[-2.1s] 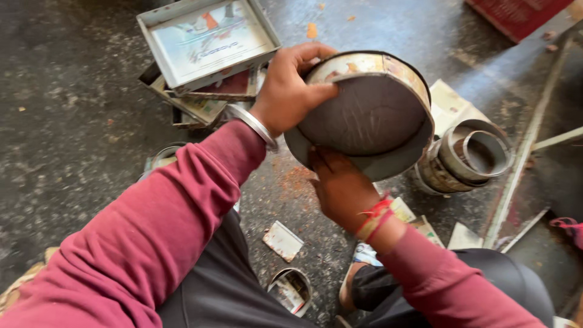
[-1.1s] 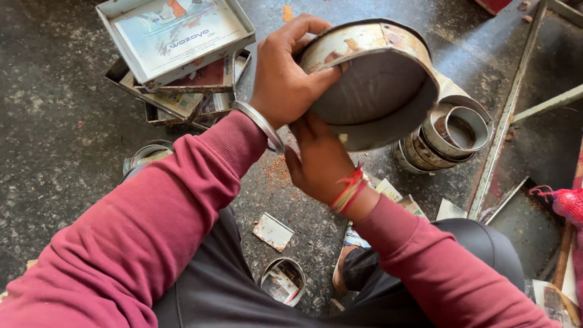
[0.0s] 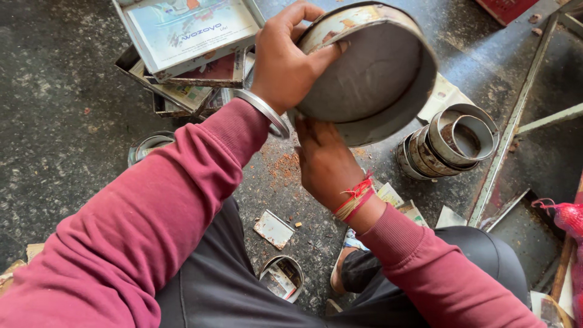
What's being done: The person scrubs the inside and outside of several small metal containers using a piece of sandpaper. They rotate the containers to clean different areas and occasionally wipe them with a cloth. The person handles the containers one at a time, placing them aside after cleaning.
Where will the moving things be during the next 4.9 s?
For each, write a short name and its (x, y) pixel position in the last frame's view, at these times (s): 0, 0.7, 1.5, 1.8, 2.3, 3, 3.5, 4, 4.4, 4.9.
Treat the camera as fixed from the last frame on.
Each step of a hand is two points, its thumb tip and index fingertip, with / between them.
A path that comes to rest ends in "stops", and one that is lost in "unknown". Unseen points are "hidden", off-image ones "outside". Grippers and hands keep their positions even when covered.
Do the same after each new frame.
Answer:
large round metal tin: (364, 75) (331, 94) (339, 87) (357, 77) (339, 99) (379, 52) (327, 100) (356, 74) (356, 64) (321, 74)
left hand: (337, 45)/(325, 25) (330, 50)/(313, 42) (309, 58)/(314, 38) (323, 57)/(325, 30) (338, 84)/(331, 50) (327, 34)/(326, 4) (305, 63)/(306, 15) (324, 58)/outside (326, 44)/outside (301, 41)/outside
right hand: (301, 152)/(298, 122) (303, 165)/(294, 143) (307, 162)/(306, 132) (306, 154)/(314, 121) (312, 165)/(324, 153) (333, 127)/(330, 109) (299, 177)/(297, 149) (296, 170)/(307, 126) (315, 156)/(330, 115) (300, 158)/(288, 121)

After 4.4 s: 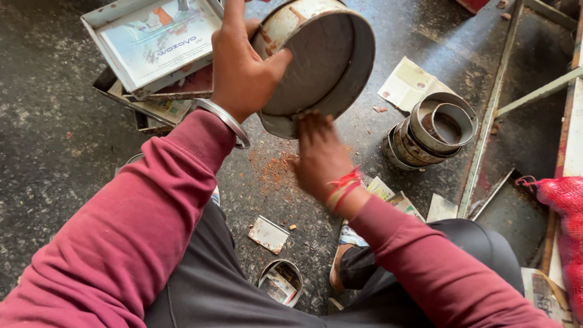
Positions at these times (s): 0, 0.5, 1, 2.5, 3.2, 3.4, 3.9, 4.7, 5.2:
large round metal tin: (312, 67) (283, 79) (261, 82) (280, 68) (267, 42) (299, 56) (312, 68) (312, 84) (322, 83)
left hand: (281, 50)/outside (259, 49)/(242, 8) (235, 41)/(209, 11) (244, 34)/(216, 0) (227, 8)/outside (257, 30)/outside (278, 49)/outside (290, 58)/outside (296, 58)/outside
right hand: (289, 159)/(299, 118) (275, 164)/(258, 128) (318, 146)/(331, 145) (335, 108)/(337, 122) (314, 159)/(315, 135) (322, 145)/(329, 93) (315, 146)/(319, 92) (332, 162)/(322, 123) (280, 170)/(270, 113)

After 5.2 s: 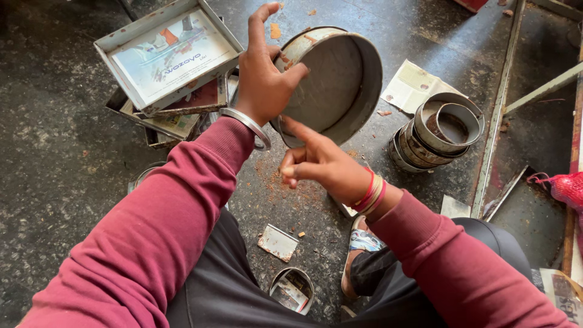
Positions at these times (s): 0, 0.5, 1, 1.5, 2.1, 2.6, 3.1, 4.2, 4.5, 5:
large round metal tin: (326, 87) (340, 83) (324, 46) (322, 28) (328, 111) (312, 89) hidden (296, 152) (292, 157) (294, 160)
yellow printed paper sheet: (383, 211) (383, 211) (383, 211) (383, 211) (383, 211) (383, 211) (383, 211) (380, 177) (376, 176) (428, 57)
left hand: (300, 65)/(272, 5) (293, 58)/(300, 28) (271, 38)/(264, 14) (270, 43)/(257, 24) (323, 96)/(325, 51) (287, 62)/(283, 26) unknown
right hand: (287, 173)/(277, 119) (301, 156)/(297, 125) (274, 192)/(306, 119) (284, 164)/(312, 86) (393, 58)/(371, 67) (290, 164)/(279, 153) (377, 170)/(376, 156) (375, 198)/(381, 195) (371, 192)/(387, 194) (412, 89)/(434, 87)

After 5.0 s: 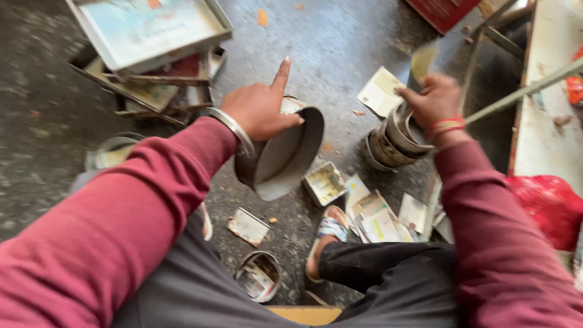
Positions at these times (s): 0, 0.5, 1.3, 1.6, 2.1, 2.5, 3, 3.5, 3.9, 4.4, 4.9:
large round metal tin: (281, 150) (319, 146) (322, 103) (321, 116) (313, 120) (286, 118) (248, 148) (133, 155) (124, 155) stops
yellow printed paper sheet: (423, 64) (426, 62) (351, 87) (321, 118) (312, 113) (279, 115) (245, 148) (133, 155) (122, 156) stops
left hand: (296, 119)/(281, 55) (289, 67)/(250, 11) (285, 56)/(239, 6) (303, 73)/(254, 10) (301, 73)/(259, 16) (271, 60)/(229, 2) (331, 171)/(321, 140) (356, 157)/(356, 137) (369, 172)/(370, 151) (325, 193)/(320, 174) (321, 193)/(327, 161)
right hand: (396, 95)/(416, 96) (321, 154)/(342, 147) (309, 170)/(327, 158) (301, 155)/(304, 87) (320, 130)/(336, 78) (345, 118)/(330, 103) (288, 159)/(293, 158) (180, 178)/(181, 164) (251, 179)/(253, 168) (371, 167)/(370, 157) (413, 151)/(413, 143)

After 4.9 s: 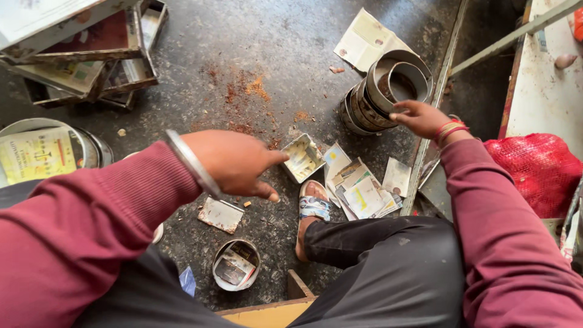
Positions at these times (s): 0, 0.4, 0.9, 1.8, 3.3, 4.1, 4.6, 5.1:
small rusty round tin: (406, 84) (406, 84) (406, 84) (420, 63) (167, 206) (171, 177) (191, 143) (227, 159)
flat rectangular metal scraper: (220, 215) (220, 215) (220, 215) (220, 215) (238, 212) (228, 216) (284, 146) (351, 98)
left hand: (276, 202)/(285, 156) (281, 199)/(296, 154) (254, 194)/(271, 143) (258, 193)/(272, 149) (200, 150)/(172, 137) (206, 152)/(192, 131) (203, 85)/(235, 70) (233, 91)/(262, 65)
right hand: (392, 121)/(393, 111) (403, 140)/(407, 133) (341, 180)/(336, 170) (411, 76)/(415, 75) (248, 223)/(244, 202) (230, 222)/(224, 200) (286, 149)/(283, 143) (364, 89)/(355, 69)

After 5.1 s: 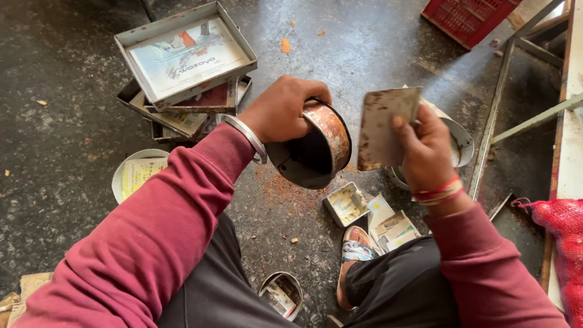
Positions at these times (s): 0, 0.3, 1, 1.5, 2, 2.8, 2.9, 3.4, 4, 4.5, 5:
small rusty round tin: (310, 144) (310, 145) (309, 115) (305, 123) (297, 78) (320, 86) (314, 93) (325, 111) (328, 112) (362, 110) (362, 99)
flat rectangular metal scraper: (387, 128) (365, 123) (397, 113) (367, 119) (398, 110) (406, 94) (412, 96) (335, 148) (358, 124) (367, 112) (368, 95)
left hand: (307, 116)/(328, 101) (317, 118)/(336, 104) (302, 80)/(309, 69) (314, 85)/(320, 76) (274, 54)/(268, 46) (302, 58)/(295, 53) (303, 66)/(295, 57) (318, 92)/(310, 59) (322, 92)/(314, 64) (360, 91)/(350, 70) (357, 95)/(356, 65)
right hand: (396, 117)/(390, 105) (371, 110)/(366, 102) (409, 104)/(405, 91) (368, 104)/(368, 97) (407, 102)/(411, 89) (406, 87)/(415, 78) (407, 88)/(418, 80) (342, 147)/(350, 131) (361, 115)/(374, 103) (374, 100)/(384, 94) (367, 88)/(386, 79)

